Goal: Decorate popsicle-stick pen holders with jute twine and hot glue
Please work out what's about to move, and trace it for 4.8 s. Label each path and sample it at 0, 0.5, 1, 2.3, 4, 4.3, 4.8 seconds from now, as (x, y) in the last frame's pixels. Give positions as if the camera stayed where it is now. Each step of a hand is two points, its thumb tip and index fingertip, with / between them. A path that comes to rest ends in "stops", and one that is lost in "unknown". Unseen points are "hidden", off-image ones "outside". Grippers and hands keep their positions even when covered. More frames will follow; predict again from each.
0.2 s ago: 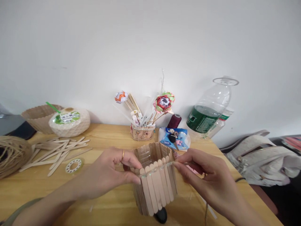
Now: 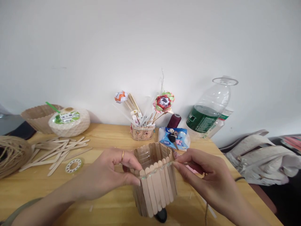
popsicle-stick pen holder: (155, 179) (153, 190) (153, 185) (146, 193) (144, 197) (144, 191) (143, 191)
jute twine strand twisted with tinsel: (160, 168) (159, 179) (157, 170) (153, 176) (151, 173) (151, 172) (154, 172)
left hand: (141, 181)/(141, 175) (138, 187)/(136, 178) (141, 161)/(145, 167) (144, 178)/(135, 183) (150, 171)/(133, 184) (152, 181)/(135, 185) (150, 177)/(131, 183)
right hand: (174, 160)/(175, 169) (173, 174)/(172, 173) (169, 165)/(173, 167) (160, 170)/(164, 172) (152, 171)/(156, 174) (150, 171)/(155, 175) (161, 163)/(157, 158)

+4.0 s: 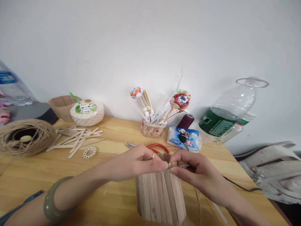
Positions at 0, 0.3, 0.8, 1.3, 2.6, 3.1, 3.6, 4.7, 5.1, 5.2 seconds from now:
popsicle-stick pen holder: (161, 190) (160, 184) (161, 184) (162, 194) (181, 174) (177, 159) (171, 153) stops
pink hot glue gun: hidden hidden hidden hidden (205, 172) (213, 176) (239, 212) (206, 201) (208, 201) (210, 201)
jute twine strand twisted with tinsel: (168, 168) (167, 168) (171, 167) (171, 169) (171, 200) (185, 188) stops
left hand: (170, 166)/(150, 176) (170, 176)/(151, 177) (168, 171)/(148, 175) (168, 151)/(165, 177) (164, 180)/(148, 178) (166, 171)/(159, 183) (163, 164)/(167, 177) (165, 168)/(172, 177) stops
right hand: (168, 166)/(171, 170) (166, 166)/(170, 171) (180, 159)/(174, 155) (176, 159)/(173, 167) (209, 178)/(201, 168) (210, 175)/(205, 168) (221, 197)/(207, 192) (212, 205)/(201, 201) (213, 203)/(204, 203) (215, 203)/(205, 203)

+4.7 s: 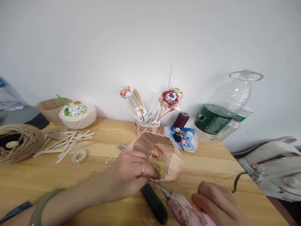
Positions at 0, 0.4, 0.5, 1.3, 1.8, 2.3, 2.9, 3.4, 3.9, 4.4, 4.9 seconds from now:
popsicle-stick pen holder: (160, 156) (160, 157) (160, 157) (160, 158) (160, 160) (159, 170) (153, 183) (151, 178) (153, 182) (154, 192) (154, 192)
pink hot glue gun: (187, 211) (188, 211) (189, 211) (202, 211) (212, 212) (233, 192) (189, 171) stops
jute twine strand twisted with tinsel: (165, 190) (165, 190) (165, 190) (165, 190) (165, 190) (174, 180) (171, 171) (161, 178) (163, 181) stops
left hand: (151, 171)/(158, 181) (153, 170)/(157, 181) (153, 171)/(157, 180) (156, 172)/(155, 180) (153, 172)/(154, 181) (154, 177)/(147, 180) (151, 182)/(154, 174) (149, 180)/(151, 172) (150, 188)/(149, 180) (151, 194)/(148, 186) (151, 195)/(149, 187)
right hand: (201, 211)/(192, 206) (203, 209)/(195, 208) (204, 208)/(196, 208) (211, 203)/(201, 207) (210, 198)/(203, 202) (213, 178)/(205, 173) (218, 179)/(214, 172) (174, 186)/(170, 185) (175, 178)/(176, 190) (182, 180)/(179, 187) (185, 182)/(182, 189)

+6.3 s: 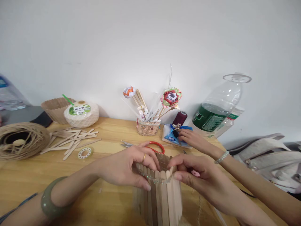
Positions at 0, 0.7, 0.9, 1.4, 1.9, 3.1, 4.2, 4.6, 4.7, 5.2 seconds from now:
popsicle-stick pen holder: (159, 191) (156, 175) (156, 178) (158, 175) (158, 174) (159, 179) (156, 181) (157, 184) (155, 174) (154, 170)
jute twine strand twisted with tinsel: (164, 180) (160, 167) (160, 166) (160, 160) (159, 165) (158, 165) (156, 158) (158, 162) (158, 161) (157, 173)
left hand: (156, 191)/(154, 183) (158, 168)/(154, 171) (157, 165)/(154, 172) (157, 166)/(140, 169) (158, 169)/(139, 171) (154, 177)/(147, 171) (154, 170)/(147, 166) (153, 175)/(149, 170) (153, 172)/(148, 169) (153, 177)/(151, 178)
right hand: (170, 171)/(168, 174) (164, 162)/(164, 167) (164, 162)/(164, 167) (165, 154)/(161, 155) (168, 160)/(171, 172) (165, 157)/(161, 167) (170, 160)/(164, 161) (178, 167)/(165, 165) (179, 165)/(165, 165) (158, 167)/(163, 175)

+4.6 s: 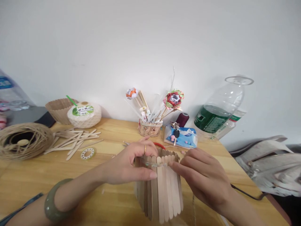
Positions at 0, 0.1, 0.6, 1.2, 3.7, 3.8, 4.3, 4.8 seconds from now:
popsicle-stick pen holder: (160, 185) (158, 175) (157, 171) (159, 172) (170, 172) stops
jute twine strand twisted with tinsel: (162, 164) (162, 163) (161, 175) (172, 166) (170, 201) stops
left hand: (158, 176)/(153, 171) (157, 173)/(153, 170) (157, 178)/(156, 179) (159, 175)/(155, 172) (128, 153)/(134, 157) (131, 147)/(138, 150) (158, 127)/(160, 124) (149, 126)/(153, 126)
right hand: (182, 168)/(169, 167) (183, 166)/(169, 166) (163, 169)/(167, 176) (177, 161)/(165, 149) (191, 176)/(183, 176) (192, 165)/(189, 171) (168, 110)/(167, 108) (167, 98)/(166, 96)

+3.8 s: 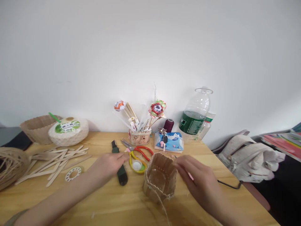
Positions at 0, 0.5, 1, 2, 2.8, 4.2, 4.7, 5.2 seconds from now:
iridescent tinsel stem: hidden hidden (161, 98) (169, 173) (161, 208) (153, 218) (104, 219) (87, 208)
left hand: (122, 158)/(129, 160) (147, 134)/(148, 131) (138, 134)/(143, 135) (145, 166)/(152, 167) (142, 197)/(140, 198) (120, 193)/(149, 186) (118, 181)/(122, 183) (108, 167)/(113, 169)
right hand: (177, 164)/(175, 171) (155, 118)/(154, 116) (153, 107)/(152, 105) (203, 194)/(190, 181) (186, 218)/outside outside (133, 151)/(136, 147) (133, 156)/(135, 152)

